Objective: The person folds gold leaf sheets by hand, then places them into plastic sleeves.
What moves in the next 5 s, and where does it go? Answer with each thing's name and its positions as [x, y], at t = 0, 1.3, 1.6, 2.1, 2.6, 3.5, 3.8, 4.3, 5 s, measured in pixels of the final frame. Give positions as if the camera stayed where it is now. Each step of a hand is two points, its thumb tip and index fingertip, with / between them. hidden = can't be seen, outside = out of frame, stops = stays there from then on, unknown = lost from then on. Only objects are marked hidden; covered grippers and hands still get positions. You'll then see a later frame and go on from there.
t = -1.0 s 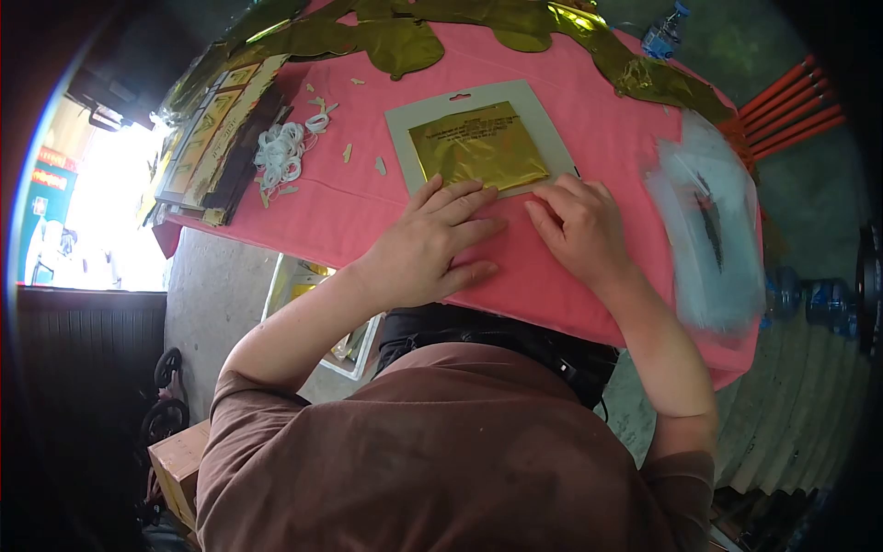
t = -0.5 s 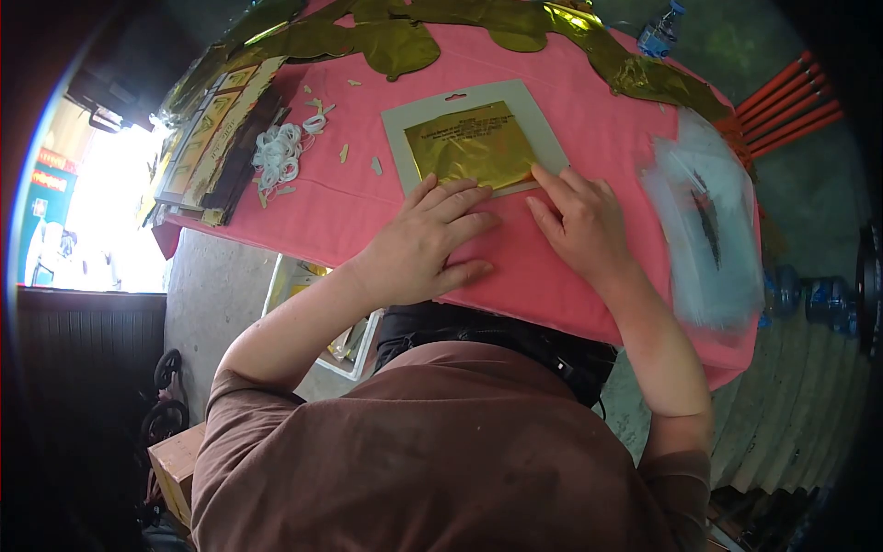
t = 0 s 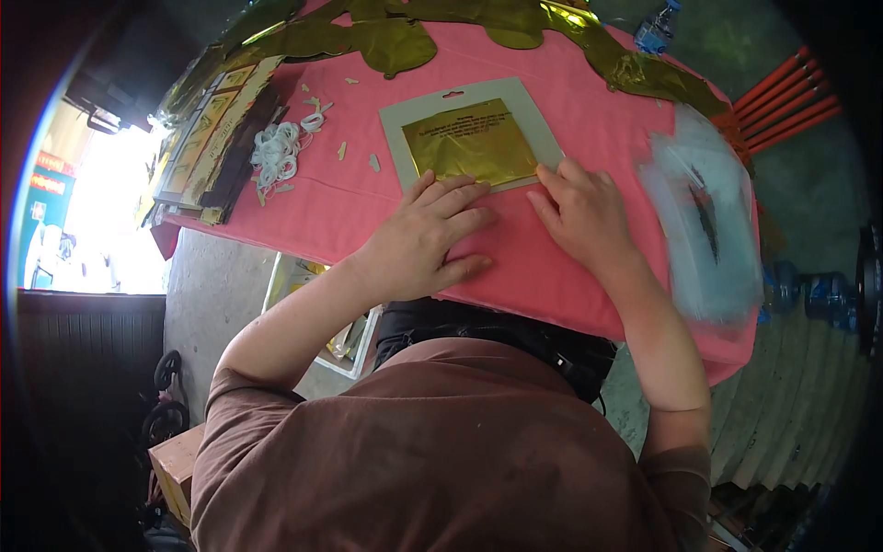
thin clear adhesive backing strip: hidden [676, 175] [590, 192] [569, 201] hidden hidden hidden hidden hidden
right hand: [535, 194]/[541, 170] [696, 201]/[703, 203] [618, 218]/[623, 216] [593, 223]/[597, 217] [549, 189]/[558, 183] [500, 216]/[500, 203] [482, 221]/[485, 212] [447, 223]/[447, 215] [443, 229]/[450, 222]

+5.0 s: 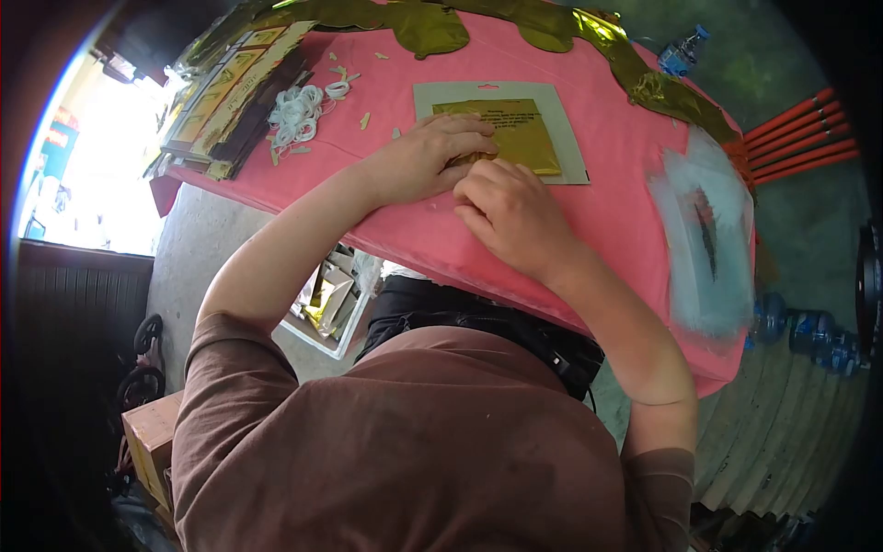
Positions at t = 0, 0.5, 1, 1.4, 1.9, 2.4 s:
gold foil and backing card in clear sleeve: [497, 134] [498, 132] [501, 133] [500, 155] [493, 166] [488, 177]
left hand: [473, 170]/[490, 149] [470, 171]/[491, 148] [475, 172]/[492, 149] [461, 188]/[483, 168] [438, 254]/[455, 223] [437, 247]/[441, 237]
right hand: [462, 209]/[470, 203] [462, 210]/[468, 205] [761, 192]/[751, 190] [676, 251]/[676, 264] [599, 285]/[587, 244] [571, 287]/[567, 244]

